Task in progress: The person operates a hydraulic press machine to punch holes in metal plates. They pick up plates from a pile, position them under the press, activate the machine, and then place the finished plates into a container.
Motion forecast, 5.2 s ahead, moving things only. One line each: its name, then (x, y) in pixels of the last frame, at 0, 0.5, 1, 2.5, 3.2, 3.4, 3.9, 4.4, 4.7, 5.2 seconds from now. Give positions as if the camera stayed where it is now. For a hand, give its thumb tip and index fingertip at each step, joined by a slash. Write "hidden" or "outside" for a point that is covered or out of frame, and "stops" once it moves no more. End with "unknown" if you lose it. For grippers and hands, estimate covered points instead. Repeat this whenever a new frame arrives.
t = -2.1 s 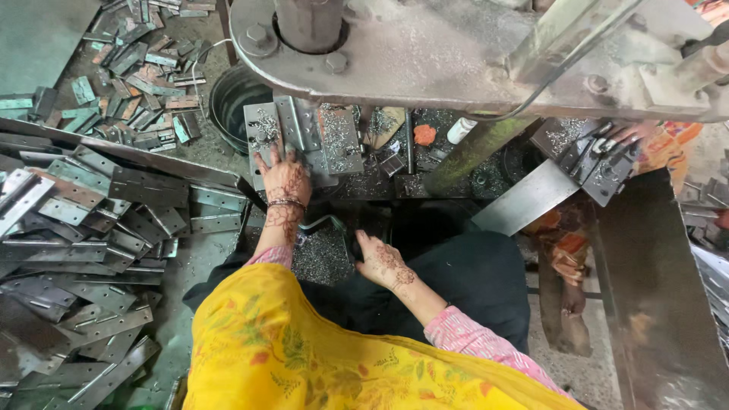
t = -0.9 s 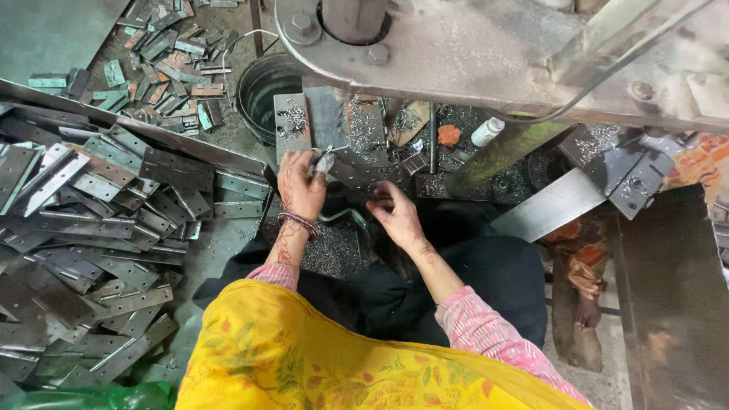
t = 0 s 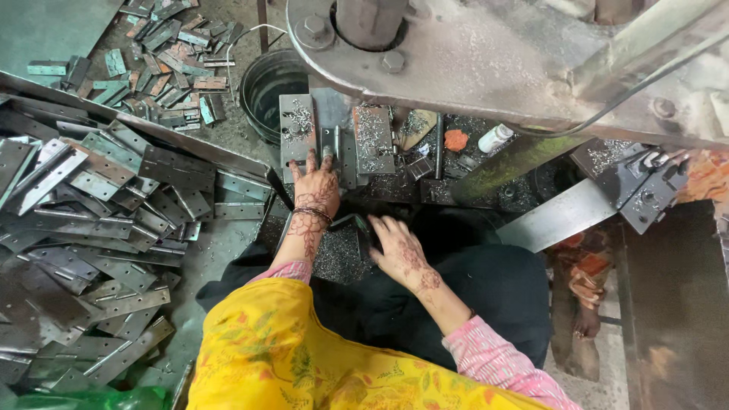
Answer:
bent metal crank lever with black grip: (363, 225) (363, 240) (364, 245) (366, 240) (365, 232) stops
steel hinge plate: (337, 154) (332, 146) (327, 128) (324, 105) (322, 118) stops
left hand: (334, 178)/(336, 172) (331, 178)/(330, 169) (328, 168)/(326, 156) (326, 152)/(321, 142) (276, 161)/(267, 151) (196, 197)/(179, 182) (146, 264)/(115, 259) (199, 311)/(188, 293) (197, 318)/(183, 297) (200, 310)/(186, 295)
right hand: (371, 252)/(371, 215) (369, 271)/(377, 238) (365, 269)/(374, 238) (371, 268)/(374, 238) (372, 262)/(374, 231) (369, 265)/(372, 231) stops

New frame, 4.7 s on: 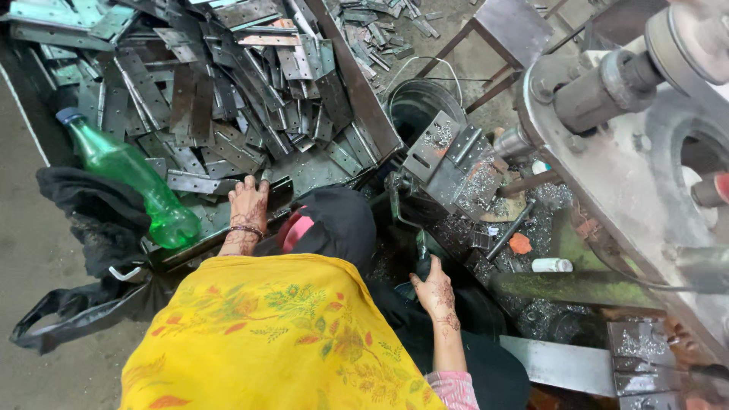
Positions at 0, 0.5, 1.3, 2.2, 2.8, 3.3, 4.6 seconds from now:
bent metal crank lever with black grip: (423, 247) (421, 249) (417, 252) (408, 239) (408, 239) (408, 239) hidden
steel hinge plate: (271, 192) (273, 189) (267, 196) (455, 315) (474, 255) (471, 243) (452, 216)
left hand: (258, 205)/(264, 182) (263, 202)/(265, 183) (274, 205)/(266, 190) (439, 284)/(477, 297) (451, 252)/(459, 230) (458, 233)/(464, 209) (444, 192)/(442, 160)
right hand: (412, 275)/(433, 253) (412, 276)/(433, 256) (408, 280)/(430, 260) (463, 310)/(444, 300) (477, 277)/(490, 263) (473, 258)/(475, 252) (453, 238)/(448, 237)

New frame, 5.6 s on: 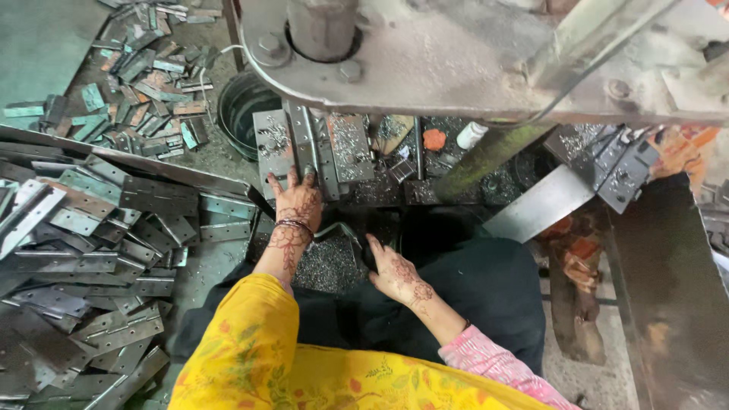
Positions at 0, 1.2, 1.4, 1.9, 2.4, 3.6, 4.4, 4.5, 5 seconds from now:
steel hinge plate: (319, 169) (310, 148) (310, 142) (311, 134) (305, 134) (311, 129) (314, 130) (313, 131) (302, 114)
left hand: (315, 200)/(314, 196) (310, 185)/(310, 175) (310, 182)/(310, 167) (312, 170)/(313, 160) (308, 179)/(312, 165) (310, 176)/(316, 164) (314, 172)/(316, 162) (311, 174)/(313, 161) (306, 157)/(304, 149)
right hand: (369, 275)/(370, 231) (361, 282)/(370, 249) (358, 280)/(368, 254) (362, 277)/(368, 243) (363, 274)/(368, 240) (360, 278)/(368, 250) (362, 276)/(371, 249) (359, 277)/(369, 246) (360, 272)/(368, 242)

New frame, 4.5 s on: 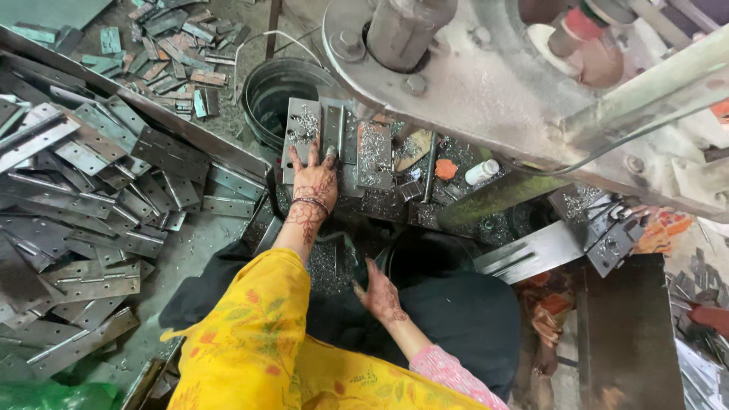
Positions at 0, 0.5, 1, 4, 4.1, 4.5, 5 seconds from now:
bent metal crank lever with black grip: (354, 256) (356, 247) (356, 248) (385, 233) (372, 245) stops
steel hinge plate: (341, 134) (333, 116) (332, 120) hidden hidden (366, 184) (340, 177)
left hand: (330, 175)/(333, 163) (327, 157)/(326, 149) (326, 162)/(325, 157) unknown
right hand: (353, 284)/(369, 256) (356, 280)/(369, 251) (357, 281)/(369, 251) (345, 252)/(362, 227) (356, 240)/(364, 224) (392, 217)/(398, 215) (364, 227)/(357, 211)

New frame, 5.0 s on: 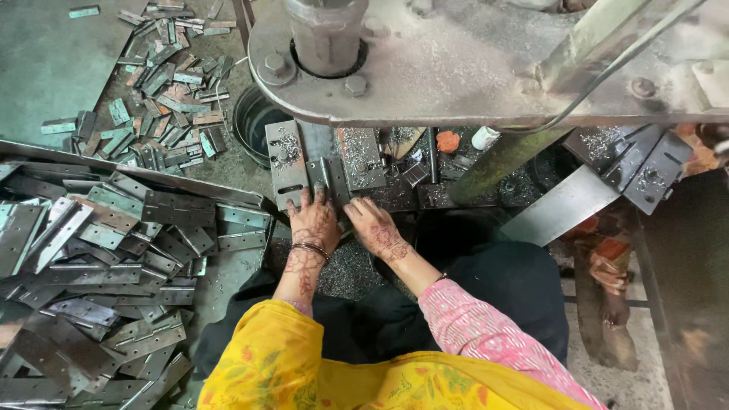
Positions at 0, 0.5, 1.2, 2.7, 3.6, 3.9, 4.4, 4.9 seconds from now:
bent metal crank lever with black grip: (358, 237) (371, 243) (379, 263) (373, 262) (367, 253) (366, 251) (367, 260) (366, 258)
steel hinge plate: (326, 180) (331, 178) (336, 172) (330, 160) (328, 143) (328, 148) (324, 145) (322, 134)
left hand: (334, 220)/(326, 199) (332, 204)/(333, 199) (335, 198)/(336, 195) (334, 190)/(332, 187) (326, 181)/(330, 173) (327, 182)/(330, 172) (326, 186)/(325, 171) (324, 172)/(322, 162)
right hand: (359, 222)/(349, 207) (383, 286)/(382, 241) (383, 287)/(389, 255) (378, 283)/(385, 256) (379, 280)/(385, 248) (380, 279)/(385, 250) (375, 281)/(382, 251) (375, 283)/(382, 252)

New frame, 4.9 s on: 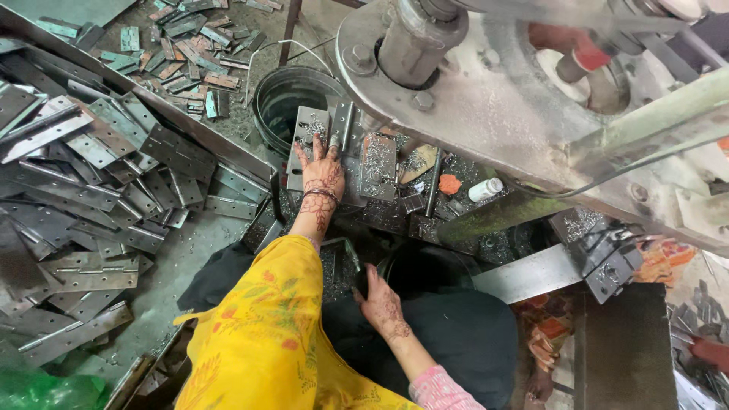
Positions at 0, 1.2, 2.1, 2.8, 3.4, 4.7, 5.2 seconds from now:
bent metal crank lever with black grip: (355, 262) (348, 252) (349, 252) (347, 252) (346, 250) (345, 263) (350, 249)
steel hinge plate: (346, 129) (331, 131) (331, 131) (331, 131) (331, 131) hidden hidden
steel hinge plate: hidden hidden (125, 260) (331, 176) (328, 167) (332, 146) (335, 141)
left hand: (335, 166)/(335, 156) (142, 263)/(123, 246) (108, 262)/(74, 252) (334, 220)/(342, 201) (329, 205)/(327, 187) (329, 183)/(326, 178) (329, 179)/(328, 171)
right hand: (353, 289)/(368, 261) (350, 281)/(364, 251) (348, 280)/(361, 251) (346, 281)/(358, 248) (346, 278)/(358, 249) (342, 284)/(355, 255) (353, 276)/(362, 246)

